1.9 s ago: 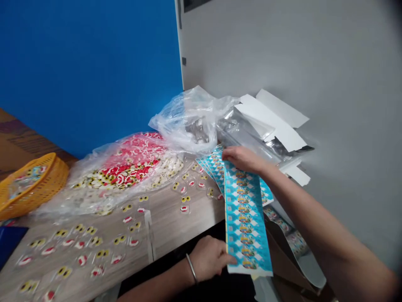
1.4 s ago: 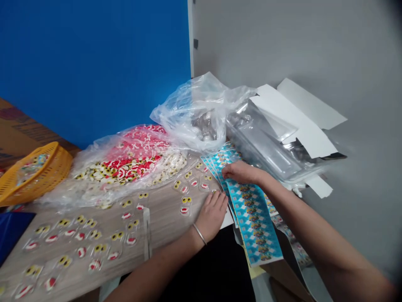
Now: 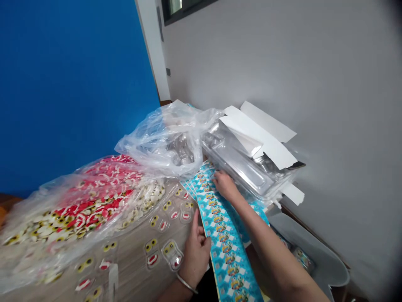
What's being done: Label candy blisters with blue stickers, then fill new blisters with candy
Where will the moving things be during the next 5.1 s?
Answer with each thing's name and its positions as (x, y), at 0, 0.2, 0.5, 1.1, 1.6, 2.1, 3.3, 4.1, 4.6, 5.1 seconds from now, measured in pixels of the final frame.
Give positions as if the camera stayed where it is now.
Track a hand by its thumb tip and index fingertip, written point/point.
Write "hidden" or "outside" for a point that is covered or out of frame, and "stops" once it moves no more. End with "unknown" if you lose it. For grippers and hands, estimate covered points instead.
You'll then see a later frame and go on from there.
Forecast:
blue sticker sheet: (225, 243) (229, 236) (231, 230) (231, 227) (228, 222) stops
clear blister with face candy: (151, 253) (151, 253) (151, 253) (151, 253) (151, 253) (151, 253) (151, 253) (151, 253) (133, 287) (137, 282)
clear plastic blister lid: hidden hidden hidden hidden hidden hidden hidden (150, 289) (136, 279) (139, 278)
left hand: (212, 233)/(196, 212) (212, 221)/(197, 203) (214, 221)/(202, 202) (205, 212)/(200, 194) (179, 185)/(182, 176) (182, 192)/(182, 184) (127, 275)/(134, 260) (122, 290)/(135, 264) (126, 294)/(133, 272) (127, 277)/(137, 266)
right hand: (213, 178)/(212, 177) (211, 175)/(210, 176) (210, 178)/(206, 178) (202, 189)/(201, 186) (199, 183)/(197, 182) (183, 162)/(185, 155) (166, 261)/(174, 257) (144, 294)/(150, 294) (137, 290)/(141, 278) (135, 294)/(140, 279)

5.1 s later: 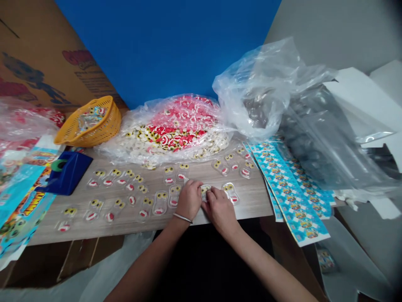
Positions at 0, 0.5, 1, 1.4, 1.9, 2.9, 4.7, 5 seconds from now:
blue sticker sheet: (290, 193) (290, 193) (290, 193) (290, 193) (290, 193) (290, 193) (286, 193) (300, 190)
left hand: (198, 188)/(204, 186) (199, 184)/(204, 184) (199, 183)/(203, 183) (201, 184)/(203, 183) (198, 184)/(201, 184) (207, 195)/(208, 183) (272, 215)/(261, 210) (284, 215)/(273, 213)
right hand: (203, 200)/(206, 194) (202, 204)/(206, 192) (203, 204)/(208, 193) (209, 200)/(211, 190) (208, 199)/(208, 189) (211, 205)/(209, 199) (295, 205)/(312, 197) (283, 218)/(277, 214)

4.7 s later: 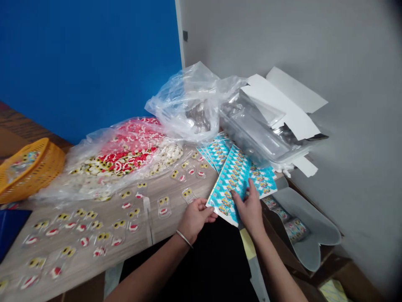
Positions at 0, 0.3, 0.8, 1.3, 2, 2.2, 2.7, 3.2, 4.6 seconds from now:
blue sticker sheet: (232, 183) (235, 177) (236, 176) (234, 176) (237, 178) (236, 176) (243, 183) stops
blue sticker label: hidden hidden hidden hidden (235, 201) (236, 198) (219, 199) (192, 209) (189, 196)
left hand: (217, 207)/(211, 205) (221, 204)/(218, 204) (229, 202)/(226, 204) (227, 202)/(225, 203) (220, 204)/(221, 197) (233, 212)/(238, 215) (214, 198)/(227, 203) (190, 213)/(191, 222) (183, 201)/(183, 200)
right hand: (236, 191)/(249, 180) (221, 206)/(217, 204) (229, 200)/(225, 201) (229, 203)/(224, 201) (237, 195)/(237, 199) (238, 193)/(239, 196) (222, 209)/(218, 205) (196, 199)/(197, 181) (195, 192)/(192, 191)

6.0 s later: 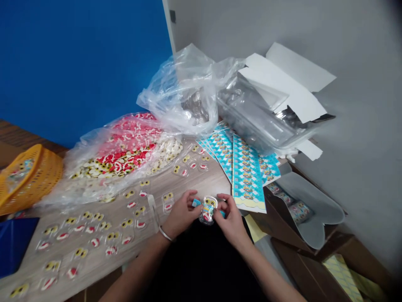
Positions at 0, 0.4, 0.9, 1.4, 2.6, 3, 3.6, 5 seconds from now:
blue sticker sheet: (247, 172) (247, 172) (247, 172) (247, 172) (247, 172) (247, 172) (244, 172) (244, 165)
clear blister with face candy: (208, 211) (198, 199) (204, 205) (205, 203) (196, 203) (47, 187) hidden hidden
blue sticker label: (207, 208) (197, 198) (202, 203) (203, 200) (195, 202) (55, 186) hidden hidden
left hand: (204, 206)/(200, 196) (196, 196)/(192, 184) (201, 202)/(200, 190) (201, 200)/(200, 190) (198, 202)/(196, 198) (57, 183)/(56, 186) (185, 183)/(186, 176) (231, 195)/(231, 192)
right hand: (214, 210)/(217, 198) (212, 195)/(211, 195) (209, 200)/(208, 204) (208, 197)/(206, 201) (200, 201)/(201, 203) (180, 198)/(179, 190) (245, 175)/(243, 173) (244, 182)/(244, 189)

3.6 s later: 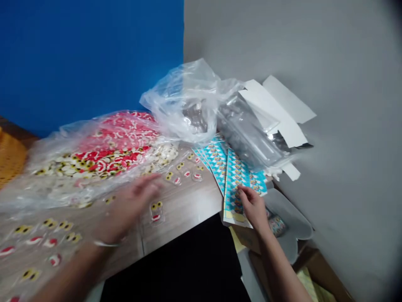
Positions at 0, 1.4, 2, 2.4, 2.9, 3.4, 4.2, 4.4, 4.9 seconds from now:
clear blister with face candy: (156, 211) (156, 211) (156, 211) (156, 211) (161, 223) (164, 226) (165, 226) (166, 231) (158, 250)
blue sticker label: hidden (231, 200) (236, 201) (166, 200) (122, 214) (166, 232) (165, 224) (166, 229) (154, 250)
left hand: (183, 194)/(183, 186) (224, 209)/(224, 206) (230, 204)/(236, 206) (159, 216)/(160, 217) (109, 232)/(114, 238) (161, 232)/(159, 245) (159, 222)/(156, 231) (161, 229)/(156, 234) (153, 264)/(157, 263)
right hand: (239, 190)/(237, 188) (238, 197)/(236, 203) (247, 205)/(247, 201) (183, 235)/(174, 222) (160, 238)/(155, 212) (172, 229)/(173, 228) (173, 221)/(170, 212) (172, 225)/(170, 217) (166, 240)/(159, 234)

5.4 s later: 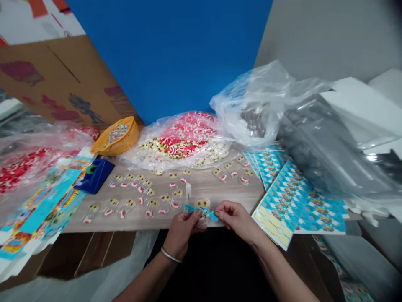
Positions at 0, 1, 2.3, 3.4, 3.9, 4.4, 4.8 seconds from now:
clear blister with face candy: (202, 213) (222, 193) (229, 217) (226, 200) (224, 202) (219, 198) (219, 198)
blue sticker label: (202, 212) (220, 193) (223, 210) (222, 196) (222, 200) (217, 198) (216, 198)
left hand: (203, 211)/(203, 217) (223, 193)/(222, 196) (228, 215)/(231, 219) (217, 193)/(216, 196) (222, 196)/(222, 196) (217, 194)/(219, 196) (221, 202)/(220, 200)
right hand: (215, 212)/(218, 216) (231, 191)/(229, 196) (226, 222)/(215, 206) (230, 198)/(227, 203) (229, 201)/(225, 204) (222, 199)/(221, 204) (222, 195)/(222, 193)

